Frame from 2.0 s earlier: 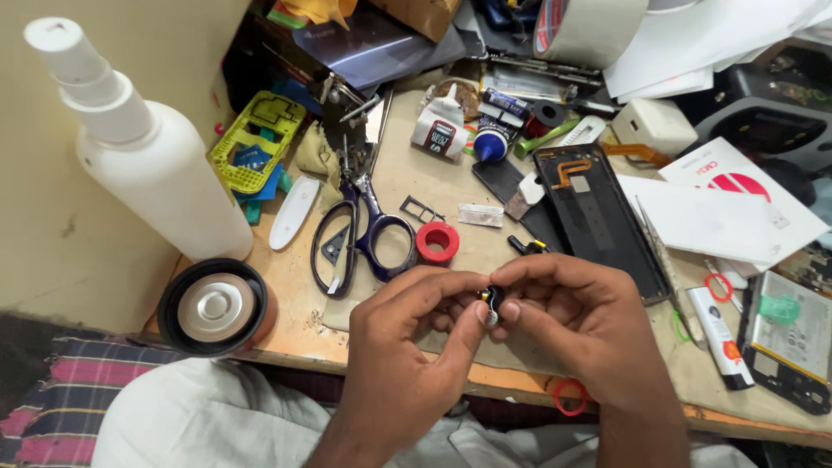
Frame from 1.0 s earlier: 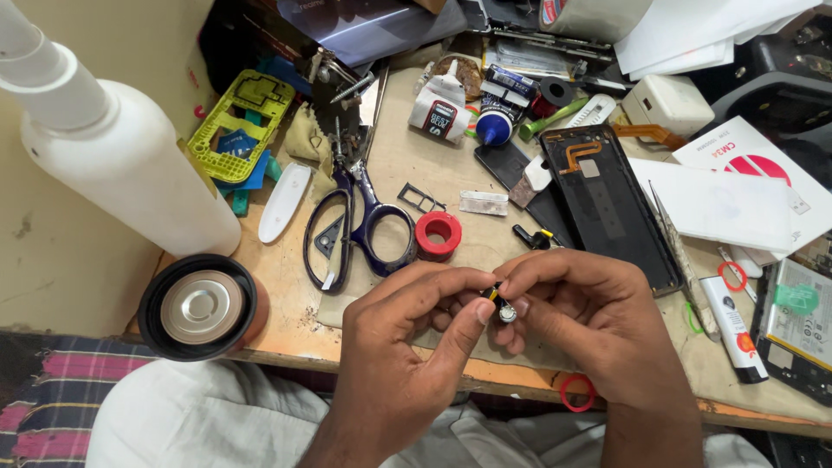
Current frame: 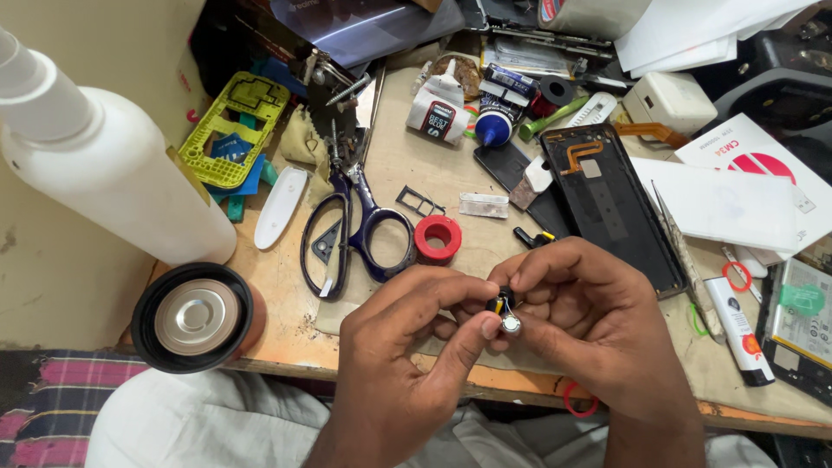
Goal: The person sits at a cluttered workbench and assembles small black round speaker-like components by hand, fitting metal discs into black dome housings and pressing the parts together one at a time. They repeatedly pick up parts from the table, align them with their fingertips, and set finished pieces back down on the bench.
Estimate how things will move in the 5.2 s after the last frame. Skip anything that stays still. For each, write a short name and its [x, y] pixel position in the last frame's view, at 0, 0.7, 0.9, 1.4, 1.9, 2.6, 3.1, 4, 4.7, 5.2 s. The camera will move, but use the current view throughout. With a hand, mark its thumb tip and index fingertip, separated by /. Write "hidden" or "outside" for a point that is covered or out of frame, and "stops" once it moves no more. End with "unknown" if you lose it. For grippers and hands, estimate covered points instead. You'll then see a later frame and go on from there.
black earbud body with wired metal speaker disc: [503, 307] [493, 304] [493, 303] [498, 301] [498, 300] [491, 303] [490, 303] [487, 296] [484, 287] [478, 273]
left hand: [491, 321]/[490, 288] [486, 314]/[479, 282] [486, 313]/[476, 285] [486, 313]/[482, 288] [491, 319]/[484, 290] [478, 299]/[479, 285] [476, 299]/[474, 294] [479, 312]/[471, 293] [482, 318]/[478, 294] [472, 290]/[472, 259]
right hand: [517, 324]/[521, 287] [511, 323]/[506, 305] [511, 321]/[511, 304] [515, 318]/[519, 303] [517, 313]/[517, 297] [510, 310]/[499, 286] [510, 307]/[505, 285] [507, 309]/[505, 289] [500, 303]/[485, 271] [493, 277]/[478, 224]

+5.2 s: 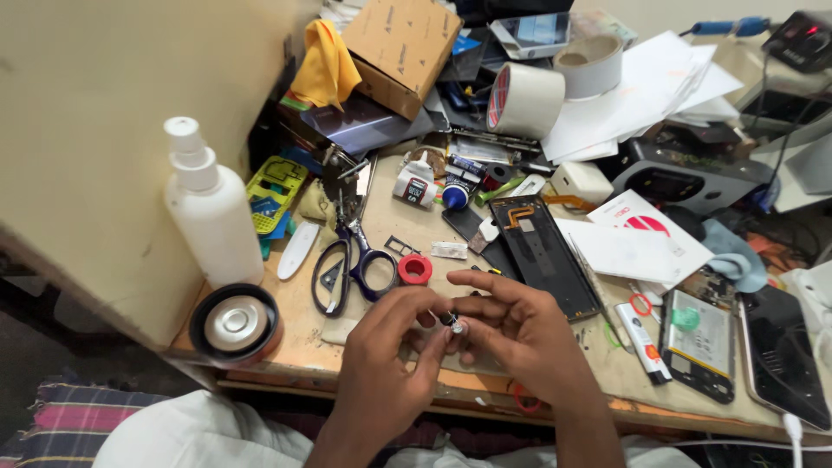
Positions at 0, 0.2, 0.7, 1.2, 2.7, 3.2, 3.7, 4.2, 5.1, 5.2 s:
black earbud body with wired metal speaker disc: [449, 320] [446, 305] [469, 290] [488, 297] [473, 353] [466, 354] [479, 362] [488, 365] [458, 362] [452, 361]
black dome earbud cap: hidden [478, 294] [498, 285] [531, 290] [515, 383] [493, 363] [508, 378] [513, 385] [449, 343] [443, 339]
left hand: [444, 333]/[443, 306] [451, 322]/[454, 290] [483, 302]/[471, 274] [503, 300]/[502, 282] [475, 370]/[469, 332] [457, 368]/[454, 331] [484, 386]/[473, 345] [497, 396]/[488, 342] [453, 378]/[453, 339] [446, 376]/[452, 339]
right hand: [462, 325]/[448, 281] [509, 303]/[502, 256] [511, 290]/[499, 269] [543, 296]/[543, 282] [528, 414]/[529, 377] [500, 394]/[501, 366] [535, 411]/[525, 379] [546, 407]/[537, 385] [553, 368]/[555, 338] [529, 383]/[527, 350]

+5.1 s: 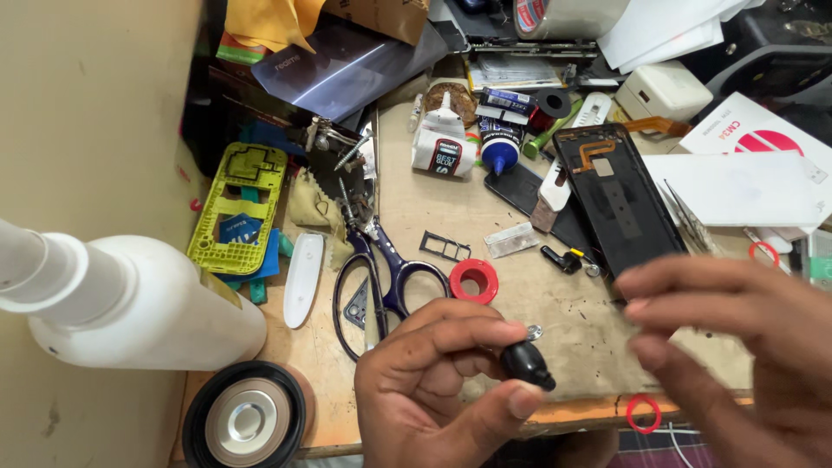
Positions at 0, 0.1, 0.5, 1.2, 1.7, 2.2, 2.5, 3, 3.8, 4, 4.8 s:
black earbud body with wired metal speaker disc: [526, 364] [519, 365] [523, 358] [541, 366] [529, 361] [517, 357] [509, 354] [515, 359] [504, 342] [487, 350] [499, 349]
black dome earbud cap: [523, 359] [512, 356] [529, 358] [549, 367] [537, 362] [524, 358] [516, 355] [528, 355] [489, 305] stops
left hand: [526, 390]/[512, 331] [518, 389]/[511, 331] [537, 390]/[519, 327] [551, 393]/[531, 327] [466, 431]/[492, 389] unknown
right hand: [640, 342]/[644, 310] [615, 369]/[614, 335] [598, 397]/[591, 353] [588, 382]/[568, 350] [528, 329]/[519, 309] [525, 321]/[516, 306] [573, 373]/[545, 338] [555, 364]/[547, 340] [547, 329]/[541, 304] [526, 338]/[520, 307] [517, 359]/[508, 326]

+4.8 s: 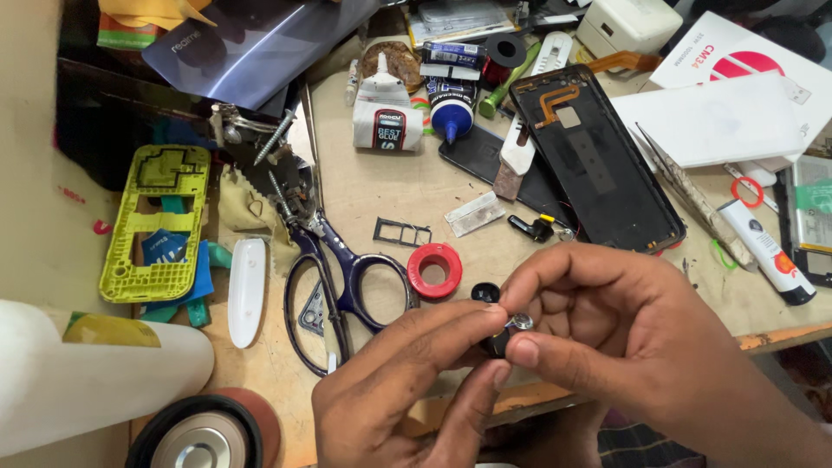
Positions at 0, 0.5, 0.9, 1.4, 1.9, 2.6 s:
black earbud body with wired metal speaker disc: [502, 339] [502, 344] [468, 328] [472, 322] [475, 329] [475, 328]
black dome earbud cap: [485, 294] [485, 294] [485, 294] [499, 315] [498, 325] [498, 327]
left hand: [503, 361]/[496, 313] [490, 357]/[491, 313] [460, 343]/[463, 299] [468, 346]/[461, 310] [478, 349]/[478, 325] [461, 346]/[464, 324]
right hand: [522, 345]/[508, 310] [533, 354]/[524, 313] [518, 324]/[509, 279] [511, 334]/[500, 295] [525, 346]/[498, 308] [553, 281]/[547, 249]

